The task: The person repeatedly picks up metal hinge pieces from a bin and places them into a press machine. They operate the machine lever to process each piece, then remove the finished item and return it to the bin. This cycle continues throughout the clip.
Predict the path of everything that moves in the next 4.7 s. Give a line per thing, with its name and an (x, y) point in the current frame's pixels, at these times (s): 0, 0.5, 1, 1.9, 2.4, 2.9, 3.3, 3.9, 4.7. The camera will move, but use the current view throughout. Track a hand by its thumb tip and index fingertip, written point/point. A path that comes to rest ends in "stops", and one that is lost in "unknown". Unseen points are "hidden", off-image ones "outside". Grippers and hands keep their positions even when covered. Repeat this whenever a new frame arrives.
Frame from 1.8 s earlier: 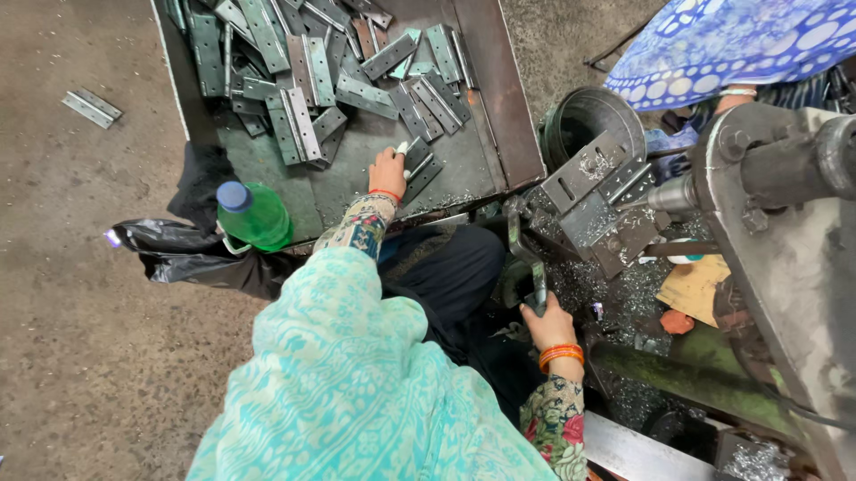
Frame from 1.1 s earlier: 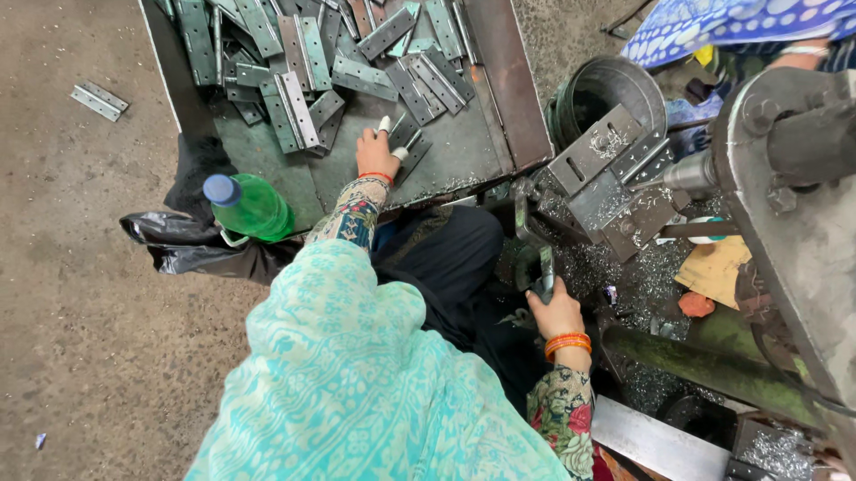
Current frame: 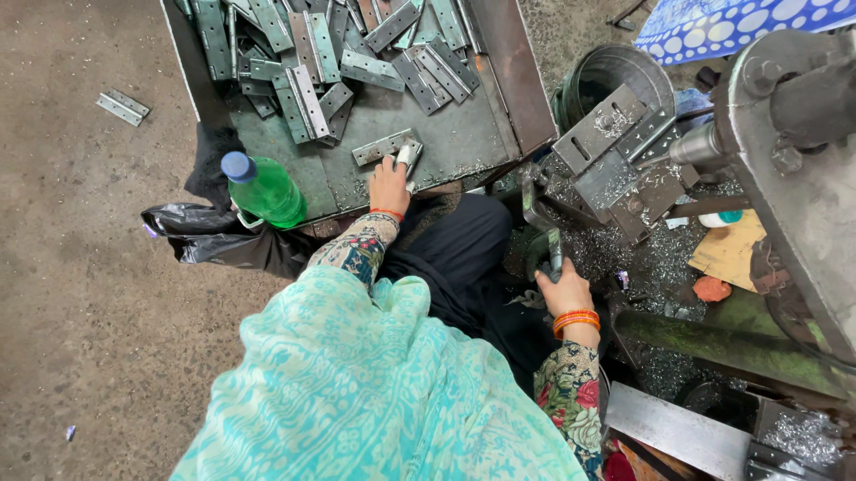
bent metal machine lever: (547, 228) (548, 230) (549, 237) (553, 247) (542, 251) (549, 246) (549, 244) (548, 245) (543, 252)
dark steel hinge: (409, 158) (408, 163) (534, 141) (614, 165) (615, 166) (611, 169) (612, 167) (613, 165) (623, 156)
left hand: (401, 188)/(400, 166) (407, 185)/(412, 164) (523, 160)/(518, 127) (558, 213)/(590, 206) (575, 203)/(581, 183) (578, 190)/(585, 176) (579, 188)/(588, 172) (576, 189)/(578, 184) (587, 182)/(588, 179)
right hand: (537, 273)/(560, 262) (536, 274)/(559, 262) (529, 280)/(556, 265) (524, 285)/(550, 274) (513, 285)/(540, 270) (516, 286)/(539, 276) (522, 280)/(550, 265) (523, 280)/(546, 267) (516, 280)/(542, 267)

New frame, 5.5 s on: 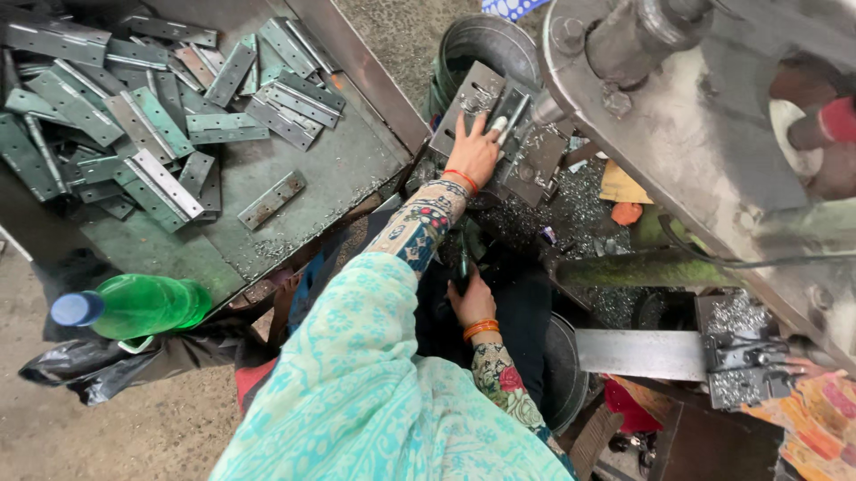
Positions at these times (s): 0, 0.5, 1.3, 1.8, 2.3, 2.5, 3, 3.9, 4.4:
bent metal machine lever: (461, 244) (465, 231) (471, 228) (474, 234) (469, 234) (469, 234) (469, 234) (459, 240) (456, 247)
dark steel hinge: (510, 114) (506, 112) (500, 132) (501, 164) (518, 175) (516, 164) (484, 162) (493, 142) (495, 136)
left hand: (489, 151)/(489, 146) (496, 141)/(495, 121) (477, 173)/(474, 161) (473, 190)/(475, 180) (496, 162)/(500, 155) (480, 157)/(466, 130) (464, 194)/(465, 179) (474, 180)/(470, 170) (475, 168)/(474, 162)
right hand: (445, 284)/(465, 263) (460, 271)/(478, 246) (466, 262)/(483, 244) (468, 266)/(487, 244) (539, 194)/(548, 182) (536, 189)/(547, 183) (480, 225)/(491, 197) (445, 281)/(469, 258) (444, 284)/(466, 260)

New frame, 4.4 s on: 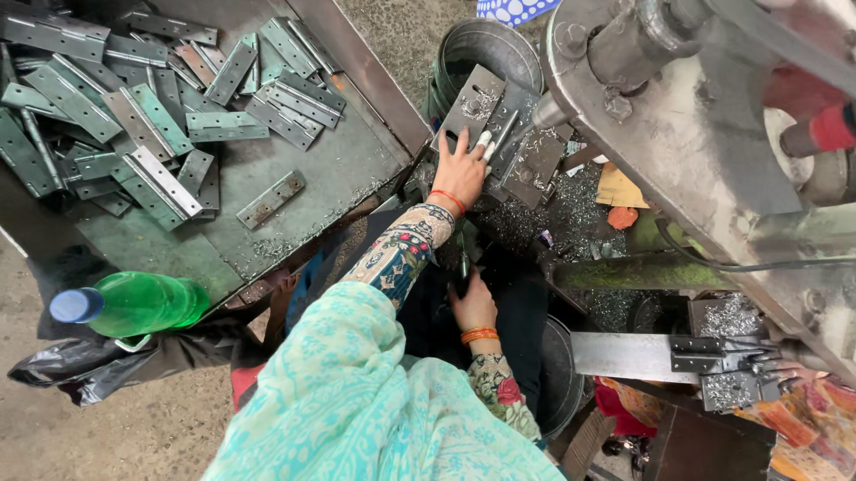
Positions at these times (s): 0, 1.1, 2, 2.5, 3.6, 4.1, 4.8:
bent metal machine lever: (461, 247) (473, 230) (430, 245) (453, 204) (456, 244) (464, 231) (469, 230)
dark steel hinge: (502, 138) (512, 111) (493, 111) (493, 111) (493, 111) hidden hidden
rust-tinted steel hinge: (270, 199) (270, 199) (270, 199) (260, 172) (473, 164) (486, 166) (493, 157)
left hand: (481, 169)/(479, 164) (490, 156)/(486, 147) (312, 205)/(302, 184) (263, 188)/(244, 168) (446, 169)/(452, 161) (462, 213)/(466, 175) (459, 187)/(462, 177)
right hand: (449, 284)/(470, 260) (467, 263)/(484, 244) (438, 288)/(456, 267) (446, 251)/(470, 226) (441, 283)/(463, 261) (449, 272)/(469, 256) (453, 270)/(474, 257)

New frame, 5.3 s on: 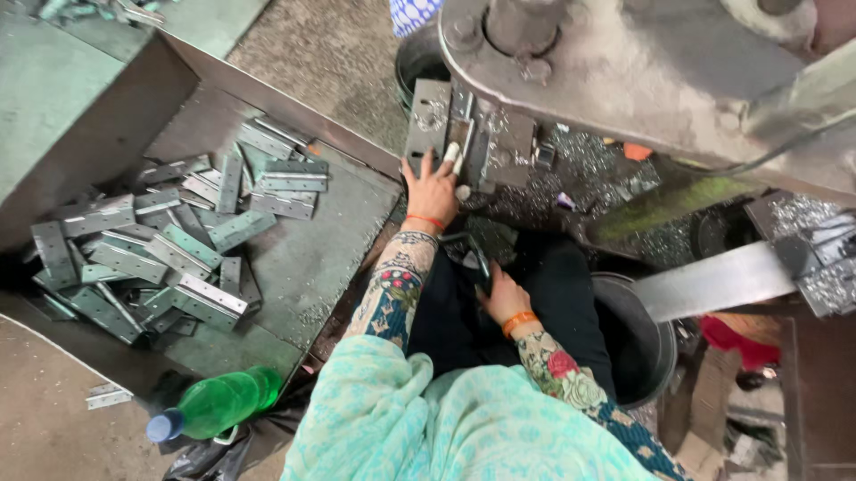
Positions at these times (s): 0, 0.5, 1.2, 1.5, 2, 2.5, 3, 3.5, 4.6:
bent metal machine lever: (469, 242) (473, 233) (474, 233) (473, 246) (470, 233) (472, 239) (475, 230) stops
rust-tinted steel hinge: (461, 147) (460, 129) (460, 124) (465, 118) (456, 115) (464, 103) (456, 157) (464, 178) (458, 151)
left hand: (452, 192)/(451, 181) (455, 167)/(452, 165) (466, 157)/(459, 148) (470, 154)/(463, 150) (459, 149)/(453, 140) (465, 134)/(457, 123) (452, 202)/(447, 193) (459, 196)/(462, 177) (452, 190)/(453, 182)
right hand: (478, 293)/(494, 264) (477, 282)/(492, 255) (477, 268)/(491, 248) (476, 285)/(491, 260) (477, 273)/(490, 247) (476, 279)/(492, 251) (476, 265)/(491, 239) (491, 245)/(503, 223) (483, 281)/(499, 241)

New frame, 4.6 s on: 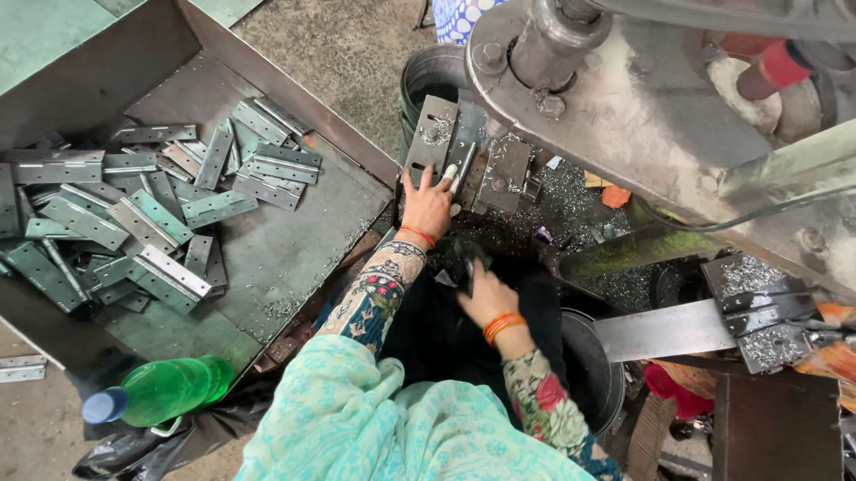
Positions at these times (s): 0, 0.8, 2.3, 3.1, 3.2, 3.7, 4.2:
bent metal machine lever: (463, 251) (462, 253) (453, 258) (457, 251) (456, 251) (458, 266) (442, 250)
rust-tinted steel hinge: (460, 170) (466, 153) (467, 140) (471, 128) stops
left hand: (446, 205)/(448, 197) (459, 184)/(453, 177) (460, 179)/(458, 169) (460, 163)/(457, 158) (461, 161)/(459, 148) (464, 171)/(458, 160) (257, 256)/(239, 245)
right hand: (459, 298)/(480, 262) (456, 291)/(473, 270) (450, 304)/(468, 280) (459, 287)/(473, 262) (458, 289)/(472, 265) (452, 300)/(470, 275) (461, 285)/(475, 265)

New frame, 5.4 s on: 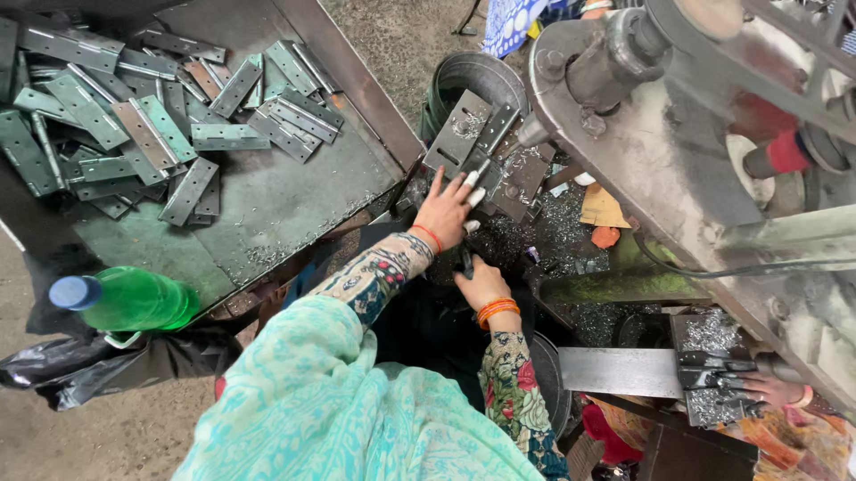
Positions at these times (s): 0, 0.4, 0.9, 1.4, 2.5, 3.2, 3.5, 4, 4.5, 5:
shiny silver hinge: (480, 178) (483, 176) (486, 168) (487, 157) (495, 139) (506, 131) (494, 149) (480, 186) (509, 199) (483, 180)
left hand: (477, 221)/(474, 190) (468, 218)/(474, 194) (471, 209)/(472, 187) (474, 179)/(473, 167) (482, 176)/(483, 160) (488, 162)/(488, 148) (479, 184)/(474, 176) (456, 212)/(459, 202) (490, 179)/(491, 170) (467, 212)/(469, 193)
right hand: (454, 275)/(471, 259) (455, 270)/(472, 257) (435, 296)/(456, 277) (449, 284)/(468, 266) (441, 285)/(462, 267) (442, 291)/(461, 275) (457, 278)/(472, 266) (455, 274)/(473, 260) (524, 216)/(531, 206) (471, 223)/(474, 196)

